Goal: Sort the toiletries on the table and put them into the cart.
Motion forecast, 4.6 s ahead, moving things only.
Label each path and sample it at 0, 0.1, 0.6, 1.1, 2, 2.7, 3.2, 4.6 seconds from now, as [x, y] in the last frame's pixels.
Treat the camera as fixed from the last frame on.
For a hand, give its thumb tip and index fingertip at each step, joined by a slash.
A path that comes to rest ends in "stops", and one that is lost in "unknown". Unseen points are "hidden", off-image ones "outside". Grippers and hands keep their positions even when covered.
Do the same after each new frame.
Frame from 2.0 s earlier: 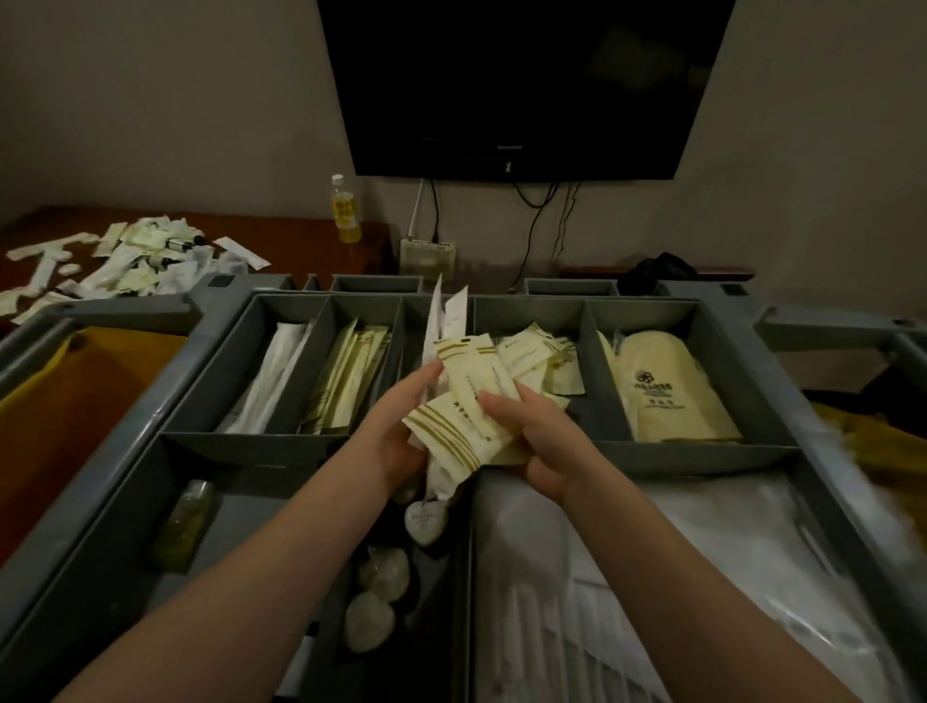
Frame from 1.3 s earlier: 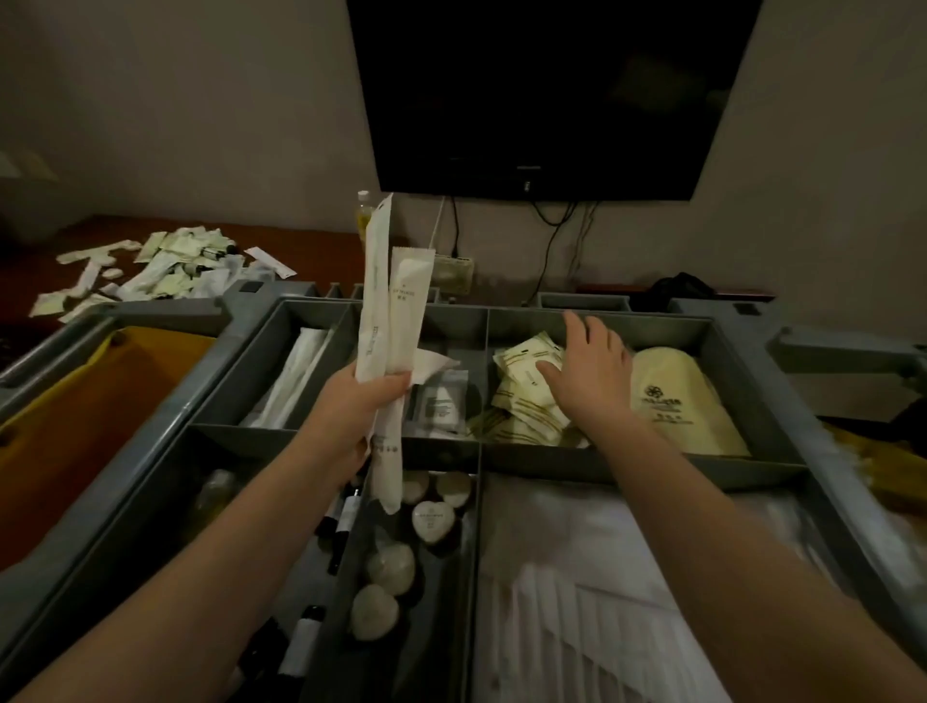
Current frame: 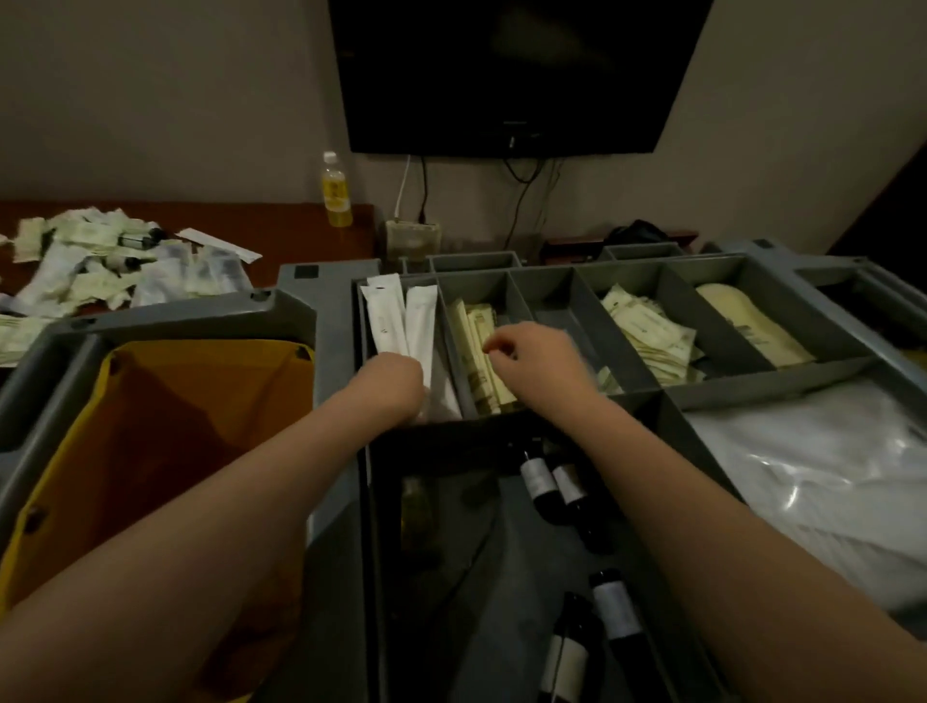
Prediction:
small dark bottle with white label: [540, 483] [540, 483] [543, 475] [523, 495] [558, 471] [571, 477] [571, 477] hidden
small dark bottle with white label: [574, 493] [574, 493] [577, 494] [555, 484] [578, 447] [575, 450] [575, 450] hidden
small dark bottle with white label: [618, 619] [618, 619] [618, 619] [618, 619] [618, 619] [624, 619] [586, 577] [618, 535]
small dark bottle with beige label: [566, 659] [566, 659] [566, 659] [566, 659] [566, 659] [566, 659] [566, 659] [547, 621]
left hand: [408, 393]/[402, 380] [397, 389]/[399, 373] [544, 457]/[517, 472] [531, 477]/[509, 460] [563, 490]/[560, 450] [597, 595]/[617, 564] [582, 579]/[588, 533] [578, 625]/[549, 584]
right hand: [495, 347]/[483, 349] [532, 364]/[519, 361] [572, 458]/[576, 428] [562, 509]/[572, 464] [577, 462]/[593, 420] [598, 496]/[609, 457] [608, 495]/[601, 465] [613, 489]/[620, 460]

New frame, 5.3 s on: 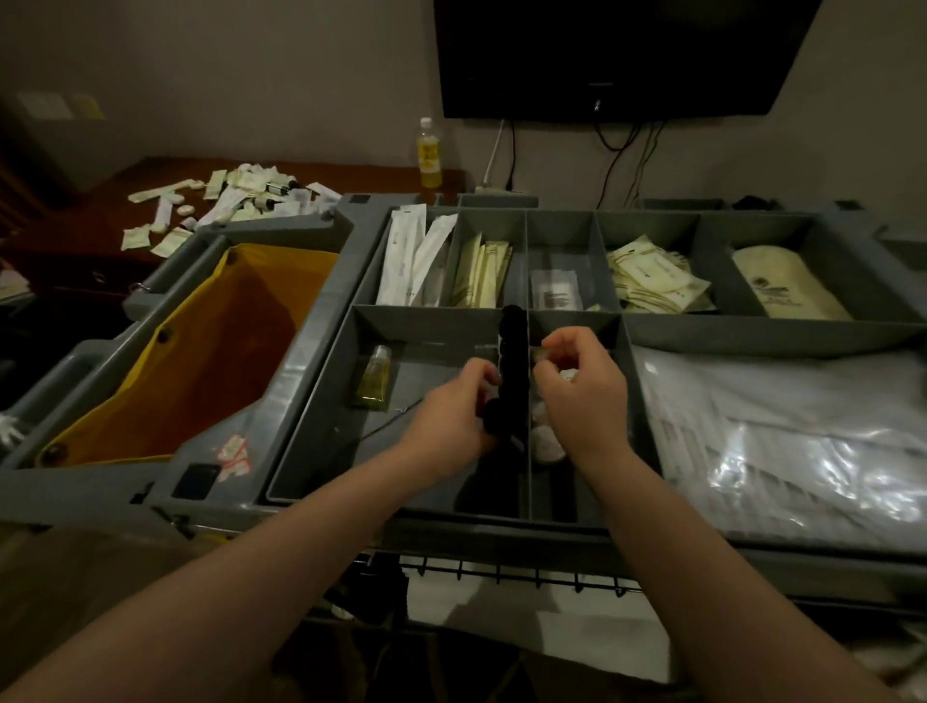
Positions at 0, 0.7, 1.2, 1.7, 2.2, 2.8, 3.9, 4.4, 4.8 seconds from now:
small dark bottle with beige label: [495, 417] [510, 430] [510, 430] hidden hidden hidden hidden hidden hidden
yellow striped sachet: hidden hidden hidden hidden hidden hidden [140, 242] [125, 210] [147, 212]
yellow striped sachet: hidden hidden hidden hidden hidden hidden [178, 250] [175, 245] [186, 222]
left hand: [508, 435]/[501, 381] [483, 416]/[470, 400] [316, 562]/[328, 567] outside outside outside [149, 238]/[150, 222] [132, 205]/[139, 196] [154, 206]/[156, 204]
right hand: [538, 360]/[539, 347] [536, 361]/[530, 352] [372, 543]/[362, 558] outside outside outside [176, 242]/[214, 237] [178, 236]/[190, 237] [185, 212]/[203, 218]

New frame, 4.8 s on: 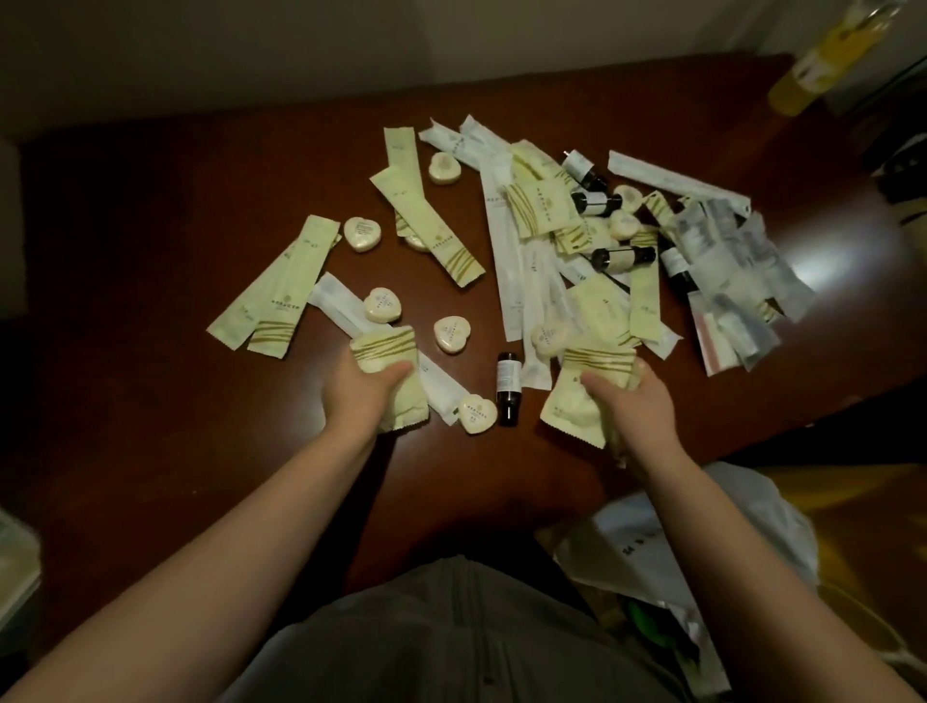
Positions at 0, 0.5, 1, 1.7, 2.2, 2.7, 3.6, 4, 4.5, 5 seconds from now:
yellow striped sachet: [391, 377] [541, 369] [442, 313] [380, 269] [401, 239] [385, 241] [263, 207] [281, 270] [301, 329] [285, 315]
yellow striped sachet: [588, 391] [558, 342] [489, 368] [402, 342] [425, 312] [422, 312] [341, 288] [329, 352] [316, 411] [305, 401]
long white packet: [355, 316] [355, 316] [355, 316] [355, 316] [453, 363] [453, 361] [389, 341] [366, 407] [335, 478] [327, 468]
pair of long white packets: [520, 290] [520, 290] [520, 290] [460, 255] [433, 235] [430, 271] [388, 266] [387, 341] [380, 413] [374, 407]
long narrow yellow packet: [427, 226] [427, 226] [427, 226] [427, 226] [378, 190] [338, 193] [177, 135] [233, 197] [284, 253] [264, 243]
long white packet: [555, 360] [555, 360] [555, 360] [555, 360] [555, 360] [555, 360] [498, 288] [512, 354] [467, 338] [421, 289]
small dark bottle with white label: [508, 387] [508, 387] [508, 387] [508, 387] [508, 387] [508, 387] [508, 387] [494, 377] [451, 352] [514, 366]
heart-shaped wrapped soap: [452, 333] [452, 333] [452, 333] [452, 333] [452, 333] [452, 333] [452, 333] [452, 333] [426, 324] hidden
left hand: [407, 358]/[378, 341] [552, 306]/[574, 316] [482, 331]/[486, 315] [398, 283]/[397, 274] [416, 252]/[388, 245] [410, 257]/[411, 249] [305, 219]/[298, 209] [317, 279]/[319, 273] [325, 344]/[330, 337] [313, 334]/[317, 329]
right hand: [581, 372]/[599, 360] [550, 321]/[558, 303] [528, 284]/[552, 247] [433, 256]/[482, 226] [428, 252]/[421, 227] [429, 285]/[425, 248] [530, 292]/[533, 295] [498, 366]/[541, 332] [431, 344]/[478, 307] [406, 316]/[427, 293]

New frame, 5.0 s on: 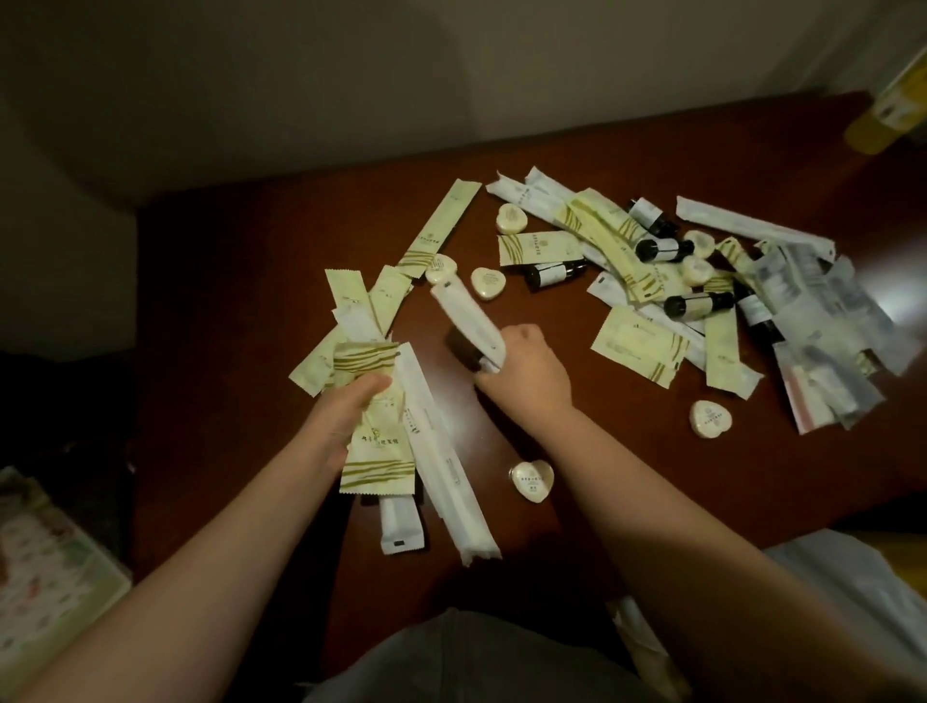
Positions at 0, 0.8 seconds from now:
yellow striped sachet: [365, 365] [592, 418]
yellow striped sachet: [380, 449] [585, 542]
long white packet: [400, 519] outside
pair of long white packets: [445, 457] [680, 578]
long narrow yellow packet: [348, 296] [569, 280]
long white packet: [478, 330] outside
small dark bottle with white label: [597, 426] [867, 511]
left hand: [389, 383]/[394, 379] [624, 448]/[641, 449]
right hand: [479, 366]/[498, 342] [771, 486]/[823, 476]

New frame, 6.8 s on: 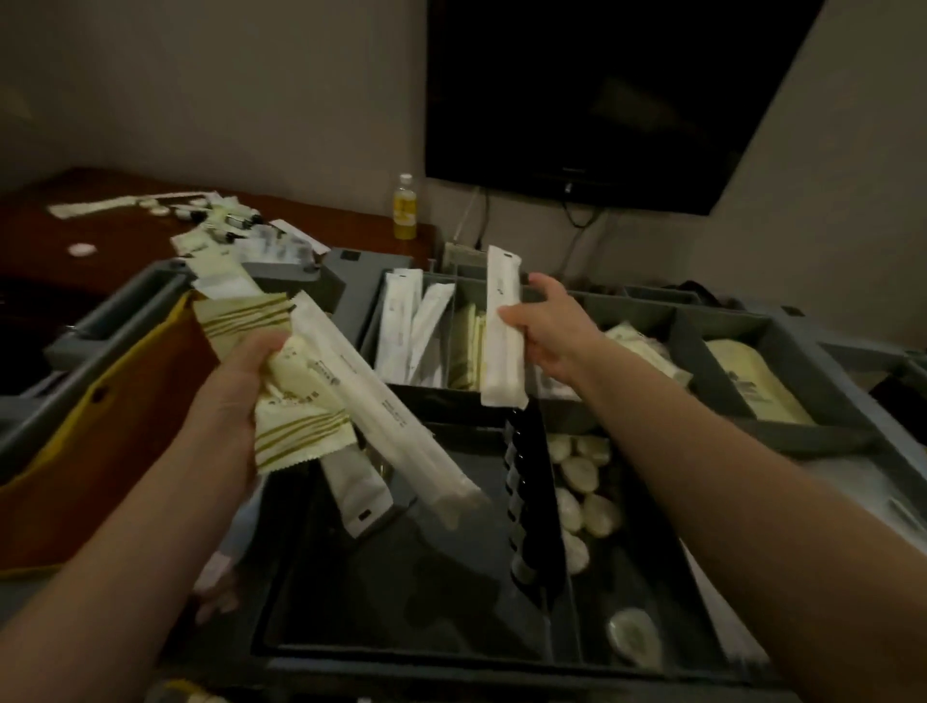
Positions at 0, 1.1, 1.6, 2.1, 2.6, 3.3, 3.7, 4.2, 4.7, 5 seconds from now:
yellow striped sachet: [246, 326] [266, 306] [385, 331] [433, 365] [423, 344] [316, 316] [273, 312] [277, 311] [317, 305] [321, 311]
yellow striped sachet: [300, 413] [314, 393] [402, 427] [438, 469] [454, 453] [362, 410] [316, 410] [315, 410] [347, 400] [353, 410]
long white packet: [355, 488] [358, 461] [429, 514] [462, 572] [489, 557] [399, 490] [349, 488] [344, 482] [374, 478] [381, 489]
pair of long white packets: [388, 413] [392, 394] [480, 454] [524, 518] [526, 461] [460, 313] [428, 352] [433, 338] [420, 336] [424, 313]
long narrow yellow packet: [211, 264] [242, 255] [382, 280] [437, 318] [409, 288] [298, 275] [253, 265] [260, 264] [299, 261] [302, 265]
long white packet: [504, 328] [429, 331] hidden hidden hidden [382, 324] [382, 324] [382, 324] hidden hidden
heart-shaped wrapped soap: [634, 638] [634, 638] [634, 638] [633, 624] [623, 586] stops
left hand: [298, 326]/[291, 334] [312, 313]/[310, 313] [419, 347]/[419, 346] [466, 384]/[473, 390] [464, 364]/[477, 368] [359, 331]/[367, 319] [312, 327]/[321, 313] [315, 325]/[321, 314] [352, 323]/[356, 315] [357, 329]/[363, 317]
right hand: [498, 316]/[521, 283] [423, 339]/[412, 338] [592, 428]/[579, 413] [601, 588]/[606, 526] [474, 479]/[484, 420] [449, 305]/[452, 319] [404, 333]/[432, 321] [419, 308]/[425, 286] [428, 289]/[419, 285] [395, 362]/[405, 333]

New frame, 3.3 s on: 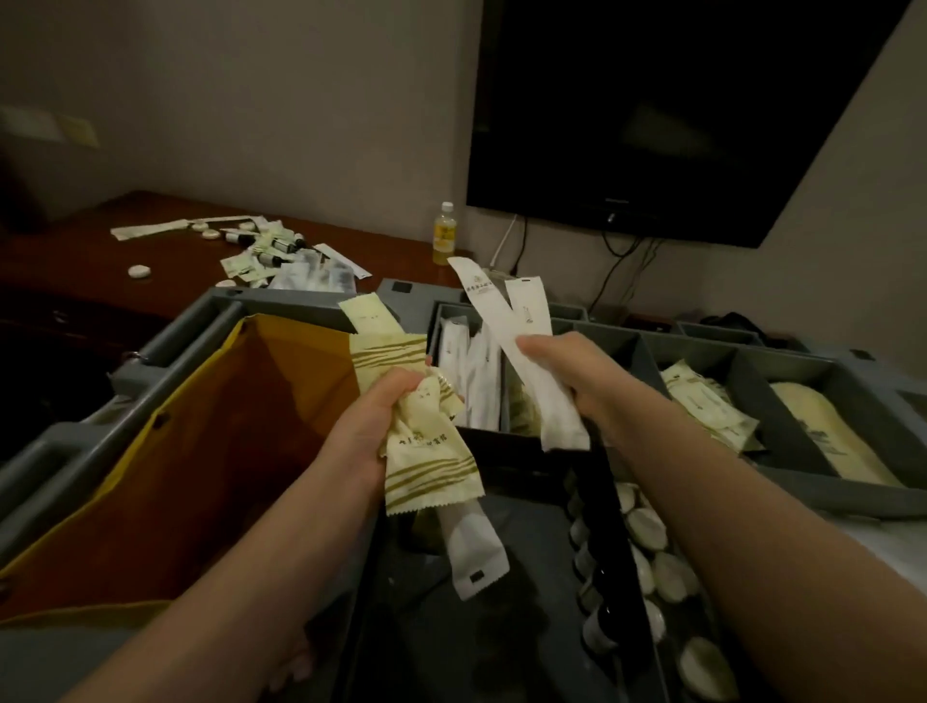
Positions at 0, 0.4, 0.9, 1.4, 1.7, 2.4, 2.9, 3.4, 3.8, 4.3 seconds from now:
yellow striped sachet: [388, 359] [344, 353] [347, 351] [386, 346] [392, 353] [480, 360] [583, 351] [697, 372] [682, 373] [457, 357]
yellow striped sachet: [430, 457] [382, 454] [380, 453] [413, 444] [419, 455] [528, 462] [685, 423] [714, 419] [733, 416] [753, 414]
long white packet: [471, 546] [419, 541] [413, 534] [444, 532] [452, 545] [560, 563] [653, 513] [730, 517] [719, 521] [512, 493]
pair of long white packets: [524, 355] [482, 389] [486, 374] [476, 373] [479, 349] [482, 359] [484, 368] stops
long narrow yellow packet: [372, 317] [328, 306] [333, 305] [372, 302] [375, 307] [452, 321] [568, 297] [695, 323] [704, 328] [536, 383]
left hand: [430, 375]/[438, 362] [382, 369]/[390, 355] [383, 366]/[389, 355] [421, 366]/[425, 357] [427, 372]/[433, 360] [516, 378]/[534, 385] [613, 355]/[624, 352] [726, 365]/[725, 368] [701, 364]/[710, 368] [482, 336]/[489, 339]
right hand: [515, 347]/[515, 359] [460, 370]/[484, 356] [473, 344]/[478, 321] [488, 327]/[476, 321] [449, 399]/[457, 368] [499, 427]/[523, 384] [700, 386]/[695, 394] [725, 335]/[696, 341] [708, 336]/[706, 349] [552, 364]/[546, 352]

